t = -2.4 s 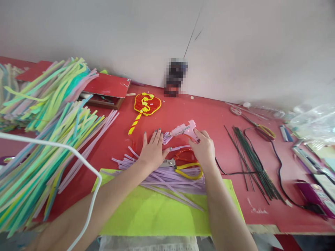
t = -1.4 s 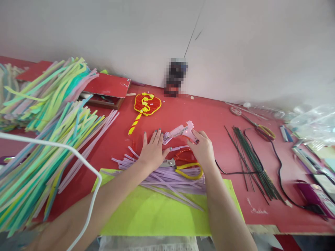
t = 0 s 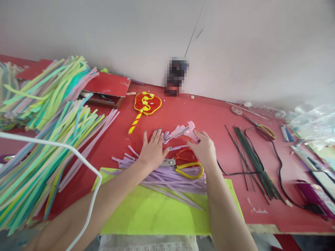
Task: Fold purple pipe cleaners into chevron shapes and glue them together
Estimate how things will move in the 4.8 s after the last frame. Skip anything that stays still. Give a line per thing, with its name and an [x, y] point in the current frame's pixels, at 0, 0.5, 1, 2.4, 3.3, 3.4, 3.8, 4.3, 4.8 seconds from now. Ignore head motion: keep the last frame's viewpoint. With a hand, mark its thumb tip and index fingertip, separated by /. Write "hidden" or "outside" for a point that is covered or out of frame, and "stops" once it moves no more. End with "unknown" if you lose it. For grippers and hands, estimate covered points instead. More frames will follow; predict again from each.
pink hot glue gun: [185, 130] [187, 130] [189, 129] [185, 130] [185, 130] [185, 130] [187, 130] [188, 129] [196, 127]
left hand: [168, 147]/[164, 134] [166, 142]/[165, 132] [164, 140]/[165, 134] [166, 144]/[164, 132] [167, 144]/[164, 132] [167, 144]/[164, 132] [166, 144]/[164, 132] [166, 144]/[165, 132] [168, 142]/[165, 130]
right hand: [190, 141]/[190, 131] [191, 140]/[193, 131] [192, 140]/[194, 131] [190, 141]/[190, 132] [190, 141]/[191, 131] [190, 141]/[191, 131] [191, 140]/[192, 131] [194, 140]/[195, 131] [197, 137]/[200, 129]

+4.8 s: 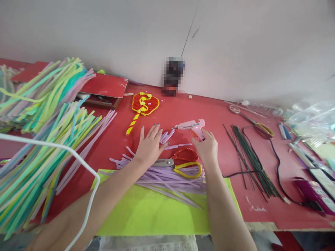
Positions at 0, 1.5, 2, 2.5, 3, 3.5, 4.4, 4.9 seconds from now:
left hand: [165, 142]/[163, 131] [161, 142]/[162, 140] [162, 142]/[164, 134] stops

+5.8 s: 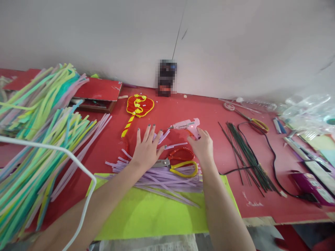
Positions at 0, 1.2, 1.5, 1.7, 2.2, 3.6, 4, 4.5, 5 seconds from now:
pink hot glue gun: [189, 125] [189, 125] [189, 125] [185, 126] [185, 127] [179, 131] stops
left hand: [163, 145]/[161, 132] [157, 135]/[152, 131] [146, 126]/[143, 124] [145, 126]/[143, 128] [149, 129]/[149, 131] [157, 143]/[158, 138] [155, 143]/[158, 139] stops
right hand: [189, 136]/[193, 131] [189, 136]/[193, 131] [189, 135]/[193, 129] [187, 137]/[191, 129] [187, 137]/[190, 129] [183, 140]/[184, 131] stops

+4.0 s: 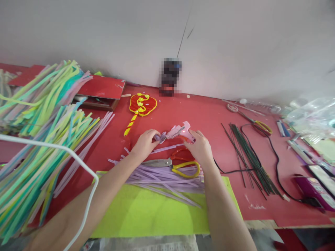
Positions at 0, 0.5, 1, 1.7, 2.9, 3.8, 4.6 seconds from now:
pink hot glue gun: [182, 130] [181, 131] [182, 130] [185, 129] [196, 126] [196, 129] [194, 129]
right hand: [186, 140]/[186, 131] [186, 140]/[186, 131] [187, 140]/[187, 131] [191, 139]/[191, 130] [194, 136]/[201, 130] [194, 136]/[204, 135] [196, 133]/[195, 127]

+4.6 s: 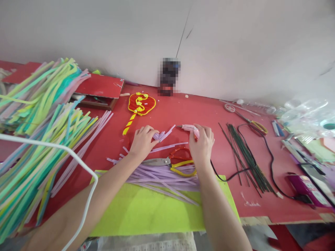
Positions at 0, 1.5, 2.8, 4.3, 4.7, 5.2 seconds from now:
left hand: [157, 139]/[159, 133] [160, 145]/[160, 132] [156, 138]/[155, 140] [154, 141]/[162, 133] [155, 142]/[162, 134] [154, 140]/[161, 131]
right hand: [194, 132]/[194, 126] [176, 145]/[163, 131] [168, 147]/[166, 145] [170, 141]/[163, 137] stops

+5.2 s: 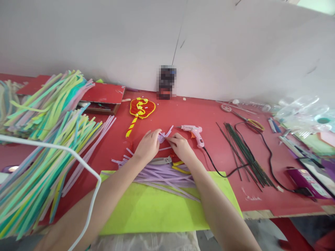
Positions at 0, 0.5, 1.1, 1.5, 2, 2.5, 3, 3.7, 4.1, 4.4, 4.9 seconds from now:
left hand: [155, 140]/[161, 132] [155, 144]/[160, 137] [150, 137]/[155, 130] [152, 137]/[157, 130] [158, 143]/[164, 133] [156, 140]/[164, 131] [156, 140]/[161, 129] [155, 138]/[159, 128] [154, 135]/[156, 127] [146, 124]/[147, 136] [148, 127]/[147, 134]
right hand: [170, 141]/[164, 139] [172, 140]/[167, 136] [171, 140]/[167, 142] [171, 144]/[168, 145] [173, 139]/[166, 136] [173, 141]/[165, 134] [172, 142]/[162, 131] [171, 142]/[164, 132] [170, 139]/[165, 131] [204, 129]/[201, 136] [198, 134]/[198, 136]

